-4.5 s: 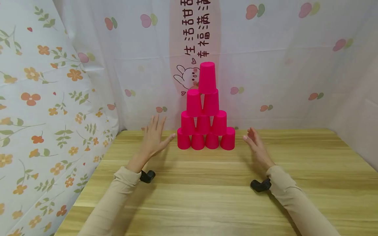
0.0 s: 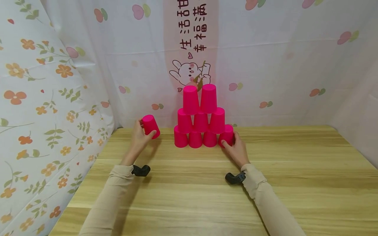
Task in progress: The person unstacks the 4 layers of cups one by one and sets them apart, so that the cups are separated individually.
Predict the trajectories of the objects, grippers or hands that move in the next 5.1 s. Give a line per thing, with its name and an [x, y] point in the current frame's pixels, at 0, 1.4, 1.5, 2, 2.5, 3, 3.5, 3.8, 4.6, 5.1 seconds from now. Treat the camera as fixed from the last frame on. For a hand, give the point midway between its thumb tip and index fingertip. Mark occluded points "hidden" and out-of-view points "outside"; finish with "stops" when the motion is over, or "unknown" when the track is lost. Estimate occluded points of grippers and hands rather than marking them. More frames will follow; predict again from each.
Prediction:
pink plastic cup: [151, 127] [156, 134] stops
left hand: [151, 125] [153, 121] [154, 116] [171, 100] [180, 91] [184, 87] [191, 88] [193, 90] [193, 93] [190, 89]

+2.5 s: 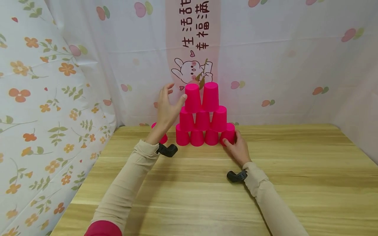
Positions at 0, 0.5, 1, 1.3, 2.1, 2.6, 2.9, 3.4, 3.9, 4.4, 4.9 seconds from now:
pink plastic cup: [193, 98] [193, 98] [193, 98] [193, 98] [192, 97] [189, 95] [185, 95] [172, 96] [164, 101] [153, 108] [140, 116]
left hand: [182, 90] [186, 85] [193, 86] [195, 88] [195, 91] [192, 88] [188, 88] [174, 89] [166, 94] [155, 102] [141, 110]

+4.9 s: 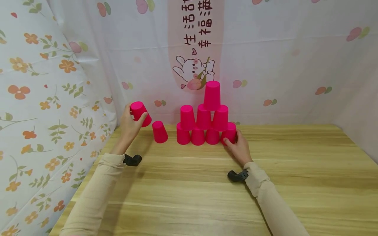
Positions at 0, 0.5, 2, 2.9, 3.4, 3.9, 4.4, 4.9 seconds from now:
pink plastic cup: [141, 114] [139, 123] [144, 133] stops
left hand: [142, 109] [140, 119] [146, 129] [148, 111] [188, 92] [207, 87] [213, 88] [211, 86]

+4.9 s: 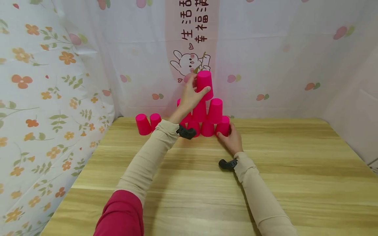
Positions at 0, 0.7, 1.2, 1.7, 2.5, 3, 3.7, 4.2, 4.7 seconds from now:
pink plastic cup: [205, 85] [165, 88] [133, 103] [123, 118] [128, 129] [131, 128] stops
left hand: [207, 81] [166, 84] [131, 99] [121, 115] [126, 126] [129, 127] [133, 114] [162, 109] [181, 102]

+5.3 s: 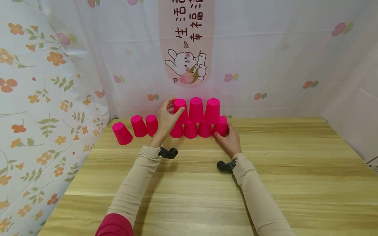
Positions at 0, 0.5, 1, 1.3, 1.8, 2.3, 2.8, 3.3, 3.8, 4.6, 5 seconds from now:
pink plastic cup: [181, 111] [180, 110] [172, 110] [164, 109] [149, 113] [132, 118] [119, 126] [101, 135] [105, 144] [117, 137] [119, 137]
left hand: [182, 103] [181, 102] [171, 102] [163, 102] [147, 106] [128, 110] [117, 118] [94, 126] [99, 136] [114, 131] [111, 126]

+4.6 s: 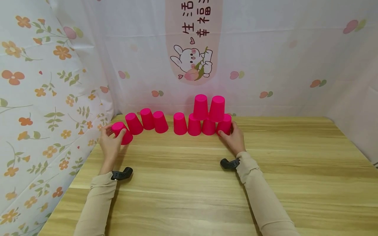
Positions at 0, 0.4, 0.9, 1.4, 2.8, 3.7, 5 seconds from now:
pink plastic cup: [201, 107] [201, 107] [201, 107] [201, 107] [201, 107] [201, 107] [187, 109]
left hand: [119, 127] [115, 122] [147, 113] [180, 111] [203, 100] [204, 100] [188, 103]

